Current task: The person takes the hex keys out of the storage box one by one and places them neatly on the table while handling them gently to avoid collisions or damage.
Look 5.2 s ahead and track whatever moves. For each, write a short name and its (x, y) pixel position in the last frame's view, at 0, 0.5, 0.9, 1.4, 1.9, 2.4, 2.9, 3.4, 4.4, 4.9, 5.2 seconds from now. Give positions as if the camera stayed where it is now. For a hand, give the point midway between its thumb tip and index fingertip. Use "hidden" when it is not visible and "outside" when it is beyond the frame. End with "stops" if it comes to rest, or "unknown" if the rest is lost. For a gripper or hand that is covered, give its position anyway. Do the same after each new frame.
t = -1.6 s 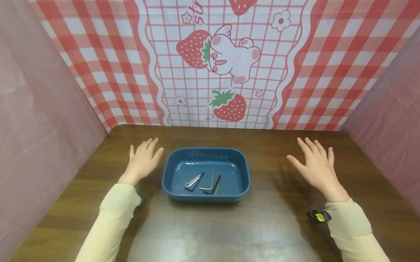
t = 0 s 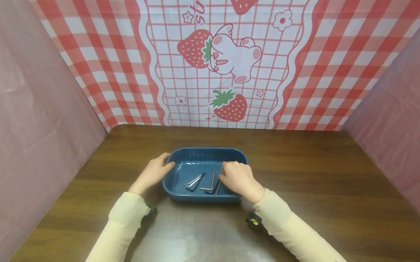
brass-tinted metal hex key: (219, 188) (219, 188) (218, 191) (219, 191) (222, 192) (221, 184) (221, 175) (223, 168) (247, 162) (259, 158) (263, 162)
right hand: (226, 176) (224, 184) (225, 185) (227, 184) (228, 186) (229, 185) (228, 181) (228, 170) (249, 154) (263, 151) (266, 153)

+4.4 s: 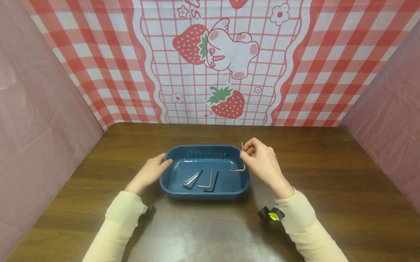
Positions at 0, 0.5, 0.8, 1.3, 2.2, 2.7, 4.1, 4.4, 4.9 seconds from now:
brass-tinted metal hex key: (244, 159) (257, 156) (260, 159) (261, 164) (259, 171) (257, 172) stops
right hand: (247, 151) (261, 148) (264, 151) (265, 155) (263, 164) (260, 166) stops

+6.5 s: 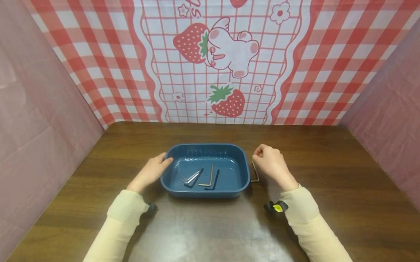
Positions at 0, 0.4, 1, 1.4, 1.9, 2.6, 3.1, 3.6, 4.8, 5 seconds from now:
black hex key: (216, 182) (216, 182) (216, 182) (216, 182) (216, 182) (216, 182) (216, 182) (216, 188) (218, 174) (217, 173)
right hand: (259, 155) (255, 155) (245, 158) (238, 160) (231, 163) (221, 174) (221, 178) stops

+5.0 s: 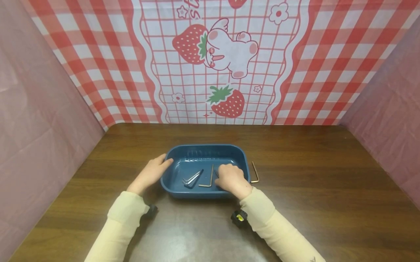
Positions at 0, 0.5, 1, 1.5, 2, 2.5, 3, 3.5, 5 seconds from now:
black hex key: (217, 174) (215, 172) (217, 169) (217, 165) (221, 164) (230, 163) (236, 162) (244, 161) (261, 164)
right hand: (224, 180) (223, 177) (224, 173) (224, 169) (226, 166) (232, 161) (240, 156) (246, 154) (266, 162)

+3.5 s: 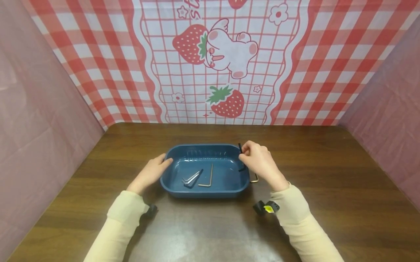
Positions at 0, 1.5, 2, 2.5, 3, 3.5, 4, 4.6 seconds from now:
black hex key: (243, 160) (261, 164) (261, 168) (263, 172) stops
right hand: (246, 153) (265, 162) (264, 166) (266, 170) stops

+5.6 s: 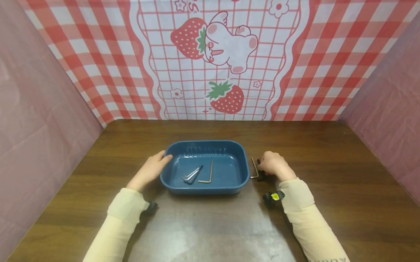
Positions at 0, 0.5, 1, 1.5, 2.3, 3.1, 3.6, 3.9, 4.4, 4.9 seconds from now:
silver hex key: (211, 174) (211, 174) (211, 174) (211, 174) (211, 174) (211, 174) (211, 174) (206, 183) (207, 184) (209, 172)
right hand: (266, 167) (267, 167) (268, 162) (267, 153) (246, 148) (218, 164) (216, 173) (216, 176) (216, 177) (219, 177)

